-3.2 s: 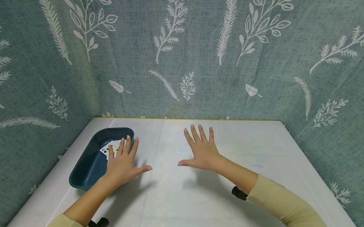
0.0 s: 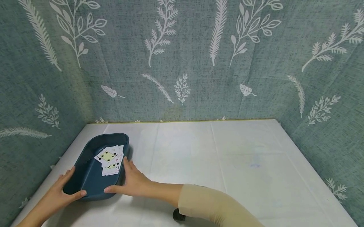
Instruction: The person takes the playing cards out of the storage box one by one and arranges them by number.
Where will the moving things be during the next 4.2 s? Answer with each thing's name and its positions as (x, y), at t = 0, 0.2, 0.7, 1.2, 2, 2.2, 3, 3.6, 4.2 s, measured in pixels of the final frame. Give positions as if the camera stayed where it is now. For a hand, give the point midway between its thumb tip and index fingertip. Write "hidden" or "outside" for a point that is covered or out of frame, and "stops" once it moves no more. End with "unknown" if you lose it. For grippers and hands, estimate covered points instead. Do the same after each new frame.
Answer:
dark teal storage box: (98, 166) (98, 167) (97, 167) (98, 167) (106, 165) (108, 165) (117, 164) (126, 162) (134, 161)
four of spades playing card: (107, 156) (107, 157) (107, 157) (108, 156) (115, 155) (116, 155) (123, 154) (131, 153) (138, 151)
left hand: (76, 175) (76, 175) (74, 176) (75, 176) (83, 176) (85, 176) (94, 175) (104, 173) (113, 171)
right hand: (113, 170) (112, 172) (110, 169) (112, 169) (121, 168) (123, 168) (131, 167) (140, 165) (148, 163)

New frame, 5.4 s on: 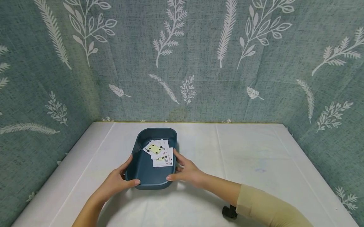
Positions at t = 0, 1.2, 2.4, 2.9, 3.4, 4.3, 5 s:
dark teal storage box: (152, 158) (166, 158) (177, 158) (183, 158) (187, 159) (193, 160) (194, 160)
four of spades playing card: (155, 149) (167, 149) (176, 148) (181, 149) (184, 150) (189, 152) (189, 151)
left hand: (133, 167) (147, 166) (158, 165) (163, 165) (166, 166) (170, 169) (169, 168)
right hand: (166, 162) (180, 163) (190, 163) (196, 163) (200, 164) unknown

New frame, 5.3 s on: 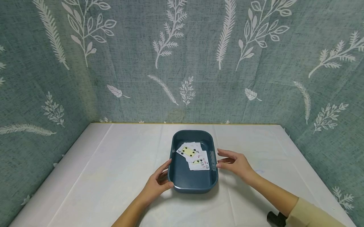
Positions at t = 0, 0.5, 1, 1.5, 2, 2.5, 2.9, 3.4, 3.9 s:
right hand: (212, 157) (205, 149) (194, 149) (185, 147) (182, 150) (182, 149) (183, 151) (181, 150) (183, 147)

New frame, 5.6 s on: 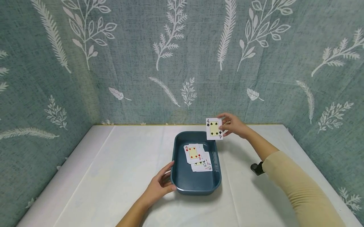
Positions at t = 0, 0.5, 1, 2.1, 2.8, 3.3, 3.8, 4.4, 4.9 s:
four of spades playing card: (214, 129) (223, 128) (222, 137) (222, 140) stops
right hand: (213, 123) (221, 122) (220, 131) (219, 136) (217, 131) (212, 129) (203, 129) (192, 137) (188, 145)

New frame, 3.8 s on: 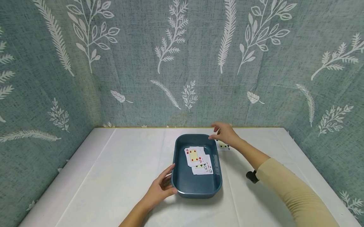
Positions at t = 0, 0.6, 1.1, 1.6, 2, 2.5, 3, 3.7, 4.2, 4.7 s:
four of diamonds playing card: (193, 156) (193, 156) (193, 156) (193, 156) (192, 159) (192, 162) (191, 160) (200, 146) (212, 137) (223, 139)
right hand: (204, 132) (193, 139) (189, 148) (188, 153) (188, 156) (189, 155) (187, 150) (197, 137) (209, 128) (220, 130)

